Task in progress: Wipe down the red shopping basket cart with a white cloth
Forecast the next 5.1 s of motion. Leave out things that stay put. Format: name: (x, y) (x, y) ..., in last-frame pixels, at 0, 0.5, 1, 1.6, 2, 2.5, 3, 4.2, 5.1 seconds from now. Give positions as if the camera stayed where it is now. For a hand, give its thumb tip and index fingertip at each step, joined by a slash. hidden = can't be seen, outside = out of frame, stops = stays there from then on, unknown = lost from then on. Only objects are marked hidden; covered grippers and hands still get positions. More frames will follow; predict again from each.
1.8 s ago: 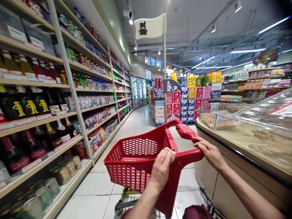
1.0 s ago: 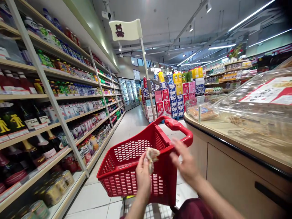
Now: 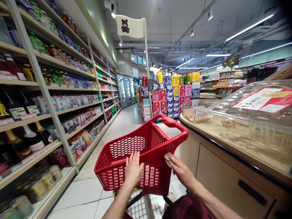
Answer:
white cloth: (168, 159) (175, 151) (183, 139) (178, 137) (181, 137) (168, 142) (165, 150) (172, 146) (179, 146)
left hand: (141, 163)/(140, 152) (141, 164)/(141, 153) (140, 168)/(142, 155) (142, 172)/(143, 157) (141, 175)/(142, 158) (141, 176)/(142, 159) (164, 151)/(162, 146) (145, 175)/(148, 159) (144, 172)/(148, 157)
right hand: (177, 158)/(169, 153) (177, 155)/(171, 151) (181, 151)/(178, 144) (178, 141)/(173, 137) (178, 143)/(175, 137) (175, 139)/(171, 135) (171, 141)/(167, 136) (175, 148)/(169, 143) (179, 158)/(175, 152)

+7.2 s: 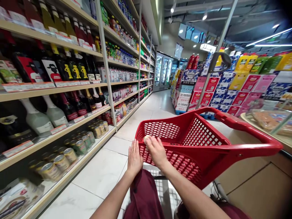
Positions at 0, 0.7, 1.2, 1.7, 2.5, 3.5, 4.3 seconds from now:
white cloth: (147, 139) (148, 140) (170, 162) (184, 149) (210, 162) (270, 134) (225, 138)
left hand: (138, 156)/(137, 141) (136, 165)/(135, 151) (150, 165)/(152, 150) (166, 168)/(173, 153) (187, 170)/(195, 155) (188, 160)/(193, 144) (190, 161)/(194, 145)
right hand: (151, 147)/(148, 140) (150, 154)/(145, 148) (172, 162)/(166, 157) (187, 164)/(181, 157) (222, 168)/(212, 160) (258, 145)/(250, 134) (238, 148)/(227, 137)

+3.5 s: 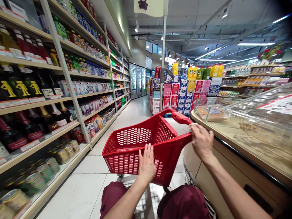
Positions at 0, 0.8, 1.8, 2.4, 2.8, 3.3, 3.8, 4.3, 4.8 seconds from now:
white cloth: (193, 127) (171, 136) hidden (174, 156) (164, 151) (151, 149) (136, 167) (112, 157) (110, 157)
left hand: (151, 163)/(152, 147) (152, 164)/(153, 148) (151, 164)/(152, 148) (148, 165)/(151, 149) (145, 169)/(148, 154) (138, 173)/(139, 158) (127, 178)/(127, 162) (108, 186)/(110, 167) (105, 180)/(105, 163)
right hand: (189, 136)/(184, 129) (179, 142)/(172, 135) unknown

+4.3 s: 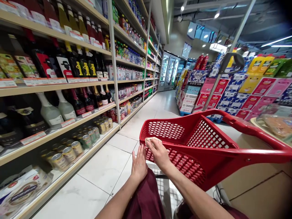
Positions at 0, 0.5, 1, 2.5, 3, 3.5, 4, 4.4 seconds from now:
white cloth: (151, 141) (149, 140) (181, 142) (235, 142) (224, 154) (219, 150) (186, 149) (155, 143)
left hand: (143, 164)/(146, 149) (141, 158)/(142, 144) (162, 155)/(166, 142) (204, 161)/(211, 144) (218, 153)/(224, 147) (221, 155)/(223, 145) (187, 148)/(189, 142) (159, 143)/(161, 137)
right hand: (152, 153)/(147, 147) (154, 144)/(150, 138) (192, 149)/(182, 142) (243, 155)/(237, 137) (282, 157)/(291, 141) (238, 152)/(234, 140) (228, 153)/(223, 142) (217, 153)/(212, 145)

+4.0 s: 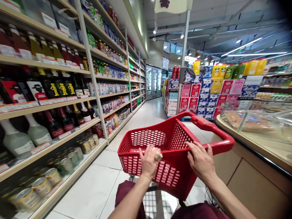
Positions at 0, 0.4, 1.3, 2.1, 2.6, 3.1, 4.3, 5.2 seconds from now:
white cloth: (158, 156) (131, 156) (124, 155) (134, 155) (146, 154) (142, 155) (152, 153) (166, 149)
left hand: (159, 155)/(160, 149) (134, 155)/(136, 148) (126, 158)/(129, 150) (128, 158)/(132, 151) (138, 158)/(142, 152) (137, 158)/(142, 151) (151, 159)/(151, 146) (147, 165)/(150, 150)
right hand: (189, 153)/(185, 144) (181, 155)/(178, 148) (180, 157)/(177, 150) (179, 156)/(176, 151) (180, 156)/(177, 150) (181, 156)/(178, 149) (154, 159)/(151, 150) (170, 149)/(166, 145)

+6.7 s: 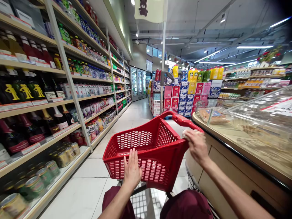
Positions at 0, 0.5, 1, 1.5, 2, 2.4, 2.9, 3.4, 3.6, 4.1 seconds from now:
white cloth: (186, 134) (173, 165) (161, 154) (134, 158) (118, 170) (109, 165) (114, 154) (132, 171) (133, 155) (149, 161)
left hand: (137, 167)/(137, 150) (136, 168)/(137, 151) (136, 170)/(137, 152) (119, 182)/(119, 165) (123, 181)/(126, 177) (111, 193)/(113, 194) (105, 182)/(106, 180) (115, 172)/(118, 165) (116, 169)/(119, 161) (128, 168)/(130, 154)
right hand: (189, 139)/(183, 133) (182, 171)/(175, 163) (166, 168)/(161, 160) (136, 171)/(129, 165) (124, 174)/(118, 165) (112, 172)/(106, 167) (115, 177)/(109, 174) (132, 177)/(126, 175) (138, 173)/(131, 169) (150, 167)/(143, 160)

